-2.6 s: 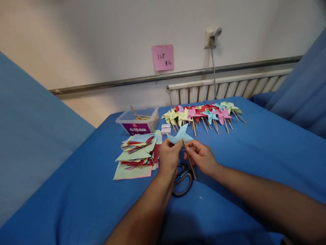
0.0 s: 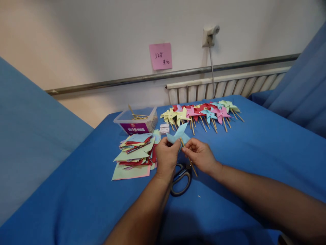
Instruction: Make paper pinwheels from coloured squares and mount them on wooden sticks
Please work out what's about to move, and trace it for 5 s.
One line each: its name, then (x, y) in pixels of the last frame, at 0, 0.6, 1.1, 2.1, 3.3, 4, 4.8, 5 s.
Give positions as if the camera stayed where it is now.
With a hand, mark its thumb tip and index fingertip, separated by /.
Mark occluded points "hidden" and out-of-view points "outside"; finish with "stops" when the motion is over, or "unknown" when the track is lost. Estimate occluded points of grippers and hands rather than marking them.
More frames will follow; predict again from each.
left hand: (180, 140)/(177, 142) (182, 138)/(177, 142) (181, 139)/(176, 141) (180, 138)/(175, 140) (180, 138)/(175, 140) (181, 138)/(176, 139) (180, 138)/(177, 135) (177, 137)/(177, 135)
right hand: (181, 148)/(186, 152) (185, 149)/(181, 141) (184, 149)/(182, 142) (186, 147)/(180, 139) (185, 148)/(180, 139) (187, 148)/(181, 138) (189, 145)/(183, 136) (189, 143)/(186, 137)

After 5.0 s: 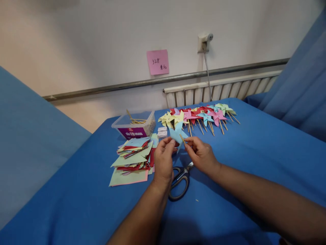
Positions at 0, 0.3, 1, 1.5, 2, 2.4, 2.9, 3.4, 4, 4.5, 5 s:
light blue paper pinwheel on a wooden stick: (178, 135) (181, 138) (178, 142) (179, 144) (181, 145) (182, 145) (183, 148) (179, 147) (182, 150) (182, 147) (182, 146)
left hand: (175, 141)/(174, 139) (173, 139)/(168, 137) (178, 141)/(175, 143) (179, 141)/(176, 143) (183, 143)/(181, 141) (183, 143)/(182, 142) (187, 146)/(185, 143) (186, 145)/(183, 147) (188, 146)/(183, 149) (182, 144)/(178, 145) (184, 144)/(182, 143)
right hand: (186, 146)/(183, 141) (183, 146)/(183, 144) (179, 153)/(181, 152) (178, 153)/(180, 154) (187, 142)/(188, 145) (189, 137)/(188, 143) (190, 135)/(187, 139) (186, 147)/(180, 141) (186, 146)/(182, 143) (181, 154)/(181, 138) (182, 151)/(183, 136)

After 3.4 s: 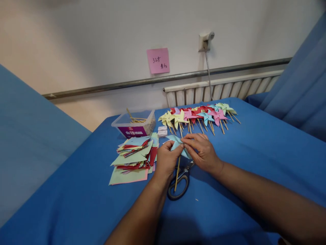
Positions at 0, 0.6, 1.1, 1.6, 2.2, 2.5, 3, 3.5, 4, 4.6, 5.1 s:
light blue paper pinwheel on a wooden stick: (179, 146) (182, 149) (182, 146) (182, 146) (184, 150) (184, 149) (185, 149) (185, 149) (186, 149) (185, 148) (184, 145)
left hand: (186, 145)/(183, 146) (188, 145)/(183, 148) (182, 143)/(178, 144) (184, 144)/(182, 142) (189, 145)/(184, 150) (189, 145)/(185, 151) (191, 147)/(186, 151) (191, 146)/(186, 151) (192, 147)/(187, 151) (191, 147)/(185, 153) (189, 145)/(185, 146)
right hand: (186, 146)/(180, 140) (186, 145)/(182, 142) (181, 153)/(181, 137) (182, 150)/(183, 135) (186, 144)/(186, 142) (184, 144)/(186, 144) (186, 142)/(188, 144) (186, 141)/(188, 143) (187, 139)/(189, 144) (187, 138)/(189, 143) (190, 140)/(190, 139)

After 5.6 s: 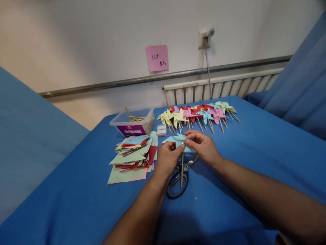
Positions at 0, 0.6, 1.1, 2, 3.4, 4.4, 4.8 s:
left hand: (187, 144)/(183, 147) (188, 145)/(183, 149) (188, 145)/(183, 149) (188, 145)/(185, 147) (186, 143)/(184, 144) (178, 140)/(174, 141) (186, 145)/(184, 145)
right hand: (186, 141)/(186, 141) (185, 142)/(186, 141) (186, 142)/(188, 145) (186, 143)/(188, 145) (185, 141)/(185, 140) (191, 132)/(185, 136) (190, 133)/(189, 137)

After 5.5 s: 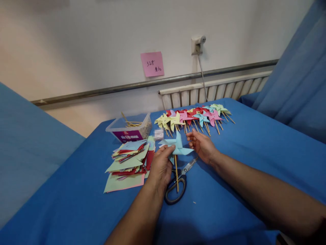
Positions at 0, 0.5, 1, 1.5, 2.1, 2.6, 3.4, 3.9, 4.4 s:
light blue paper pinwheel on a wooden stick: (177, 148) (169, 145) (164, 140) (165, 139) (172, 133) (233, 107) (227, 107) (225, 110) (227, 115)
left hand: (177, 145)/(173, 148) (170, 143)/(166, 145) (165, 141)/(160, 145) (165, 140)/(160, 143) (167, 139)/(165, 136) (171, 143)/(171, 140) (178, 148)/(177, 145) (180, 148)/(178, 145) (184, 151)/(181, 149)
right hand: (192, 129)/(187, 136) (180, 144)/(180, 147) (168, 165)/(171, 163) (168, 162)/(174, 160) (176, 153)/(180, 153) (234, 121)/(232, 124) (230, 121)/(229, 123) (230, 123)/(229, 125) (232, 123)/(231, 122)

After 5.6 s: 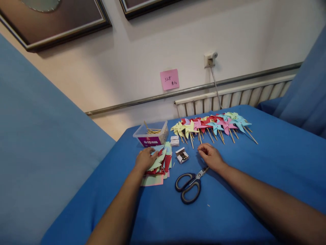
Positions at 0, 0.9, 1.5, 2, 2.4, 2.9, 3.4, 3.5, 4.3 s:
left hand: (158, 152)/(156, 151) (152, 151)/(150, 148) (148, 138)/(150, 139) unknown
right hand: (200, 151)/(198, 151) (199, 154)/(197, 154) (198, 156)/(196, 157) (197, 157)/(196, 157) (197, 157)/(195, 158) (197, 158)/(195, 159) (196, 158)/(195, 159) (196, 159)/(193, 159) (190, 171)/(183, 161)

